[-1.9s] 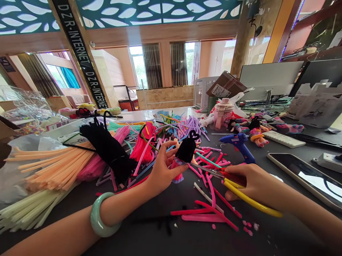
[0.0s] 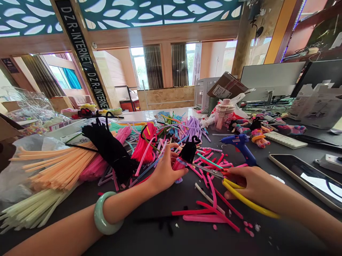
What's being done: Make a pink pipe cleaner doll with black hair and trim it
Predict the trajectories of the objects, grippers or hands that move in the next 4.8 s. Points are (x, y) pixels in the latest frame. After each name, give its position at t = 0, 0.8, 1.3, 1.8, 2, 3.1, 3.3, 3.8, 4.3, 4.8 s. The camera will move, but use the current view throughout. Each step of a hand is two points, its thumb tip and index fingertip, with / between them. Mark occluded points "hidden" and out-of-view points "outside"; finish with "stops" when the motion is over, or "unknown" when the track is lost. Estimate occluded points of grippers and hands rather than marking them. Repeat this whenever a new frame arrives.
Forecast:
pink pipe cleaner doll with black hair: (184, 158) (173, 154) (176, 155) (177, 155) (175, 154) (174, 155) (178, 154) (178, 149) (179, 151) (178, 156)
scissors with red and yellow handles: (226, 178) (220, 186) (218, 191) (216, 188) (218, 184) (224, 178) (225, 177) (237, 171) (228, 183) (229, 183)
left hand: (187, 171)/(179, 150) (182, 152)/(167, 145) (186, 154)/(169, 146) (185, 151)/(169, 146) (182, 147)/(169, 145) (178, 155)/(181, 152) (181, 156)/(180, 151) (182, 148)/(178, 151) (186, 151)/(179, 151) (181, 146)/(180, 151)
right hand: (222, 191)/(227, 186) (224, 200)/(218, 183) (226, 199)/(220, 190) (225, 195)/(220, 187) (225, 192)/(220, 184) (220, 186)/(225, 176) (220, 184)/(228, 178) (228, 181)/(235, 168) (229, 191)/(229, 175) (230, 190)/(233, 179)

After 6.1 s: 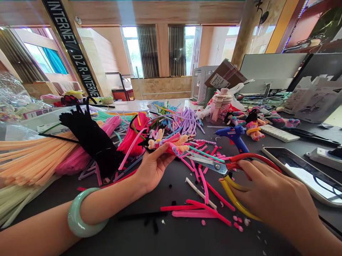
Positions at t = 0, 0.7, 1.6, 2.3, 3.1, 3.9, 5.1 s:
pink pipe cleaner doll with black hair: (168, 144) (171, 145) (173, 145) (177, 145) (178, 147) (177, 147) (179, 151)
scissors with red and yellow handles: (227, 170) (229, 169) (236, 170) (232, 168) stops
left hand: (169, 143)/(165, 143) (162, 139)/(165, 143) (168, 143)/(162, 143) (171, 146)/(165, 144) (171, 148)/(169, 144) (170, 148)/(168, 144) (180, 150)/(173, 146)
right hand: (234, 175)/(236, 172) (237, 174)/(242, 171) (246, 178)/(249, 169) (232, 178)/(240, 173) (232, 179)/(240, 179) (230, 179)/(241, 183) (236, 175)/(242, 175)

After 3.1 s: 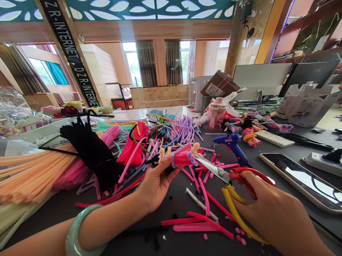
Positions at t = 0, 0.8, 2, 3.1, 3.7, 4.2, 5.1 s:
left hand: (171, 158)/(168, 154) (169, 158)/(167, 155) (179, 161)/(172, 157) (174, 159)/(166, 158) (174, 158)/(161, 163) (173, 160)/(165, 147) (173, 162)/(164, 146)
right hand: (231, 188)/(239, 188) (229, 188)/(241, 192) (234, 184)/(241, 183) (235, 185)/(242, 182) stops

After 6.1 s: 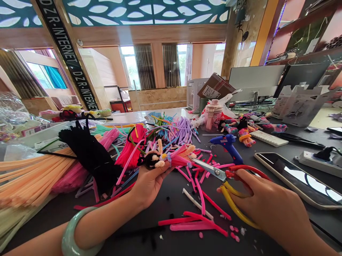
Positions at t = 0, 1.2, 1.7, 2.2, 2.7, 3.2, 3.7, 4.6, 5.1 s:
left hand: (170, 163)/(161, 154) (170, 165)/(159, 154) (170, 164)/(158, 159) (172, 168)/(158, 157) (172, 167)/(160, 153) (171, 170)/(158, 157) (172, 174)/(158, 158) (171, 170)/(159, 157) (170, 167)/(161, 160)
right hand: (228, 182)/(235, 180) (224, 186)/(237, 182) (225, 186)/(236, 183) (224, 186)/(237, 184) (221, 191)/(234, 184) (222, 191)/(234, 186) (222, 189)/(236, 184) (228, 191)/(236, 187) (223, 193)/(231, 179)

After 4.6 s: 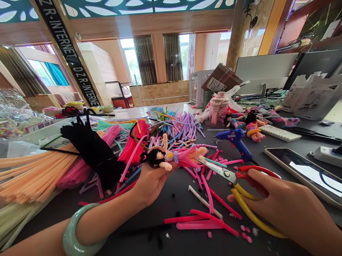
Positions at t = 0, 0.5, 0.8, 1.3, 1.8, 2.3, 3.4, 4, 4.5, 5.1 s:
right hand: (236, 188)/(244, 183) (230, 189)/(240, 176) (231, 187)/(242, 179) (236, 189)/(239, 180) (231, 194)/(237, 181) (232, 189)/(239, 178) (231, 186)/(243, 179) (231, 187)/(241, 177) (233, 184)/(244, 181) (238, 182)/(246, 180)

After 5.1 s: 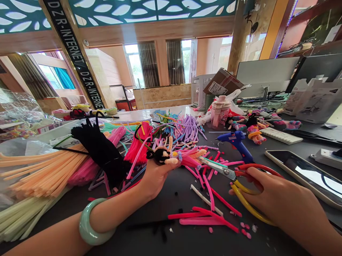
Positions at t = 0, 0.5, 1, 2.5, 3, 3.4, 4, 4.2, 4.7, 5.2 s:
pink pipe cleaner doll with black hair: (178, 156) (177, 156) (177, 156) (178, 156) (180, 159) (185, 177) (190, 185) (192, 186) stops
left hand: (182, 162)/(169, 155) (184, 162)/(171, 158) (180, 162)/(168, 159) (179, 166)/(167, 157) (184, 170)/(173, 148) (180, 179)/(195, 170) (195, 206)/(203, 205) (196, 211)/(206, 212) (192, 216)/(202, 215) (193, 214)/(201, 228)
right hand: (238, 182)/(246, 181) (236, 182)/(245, 181) (238, 181)/(246, 181) (237, 180)/(243, 179) (234, 182)/(243, 182) (234, 184)/(242, 179) (237, 185)/(240, 176) stops

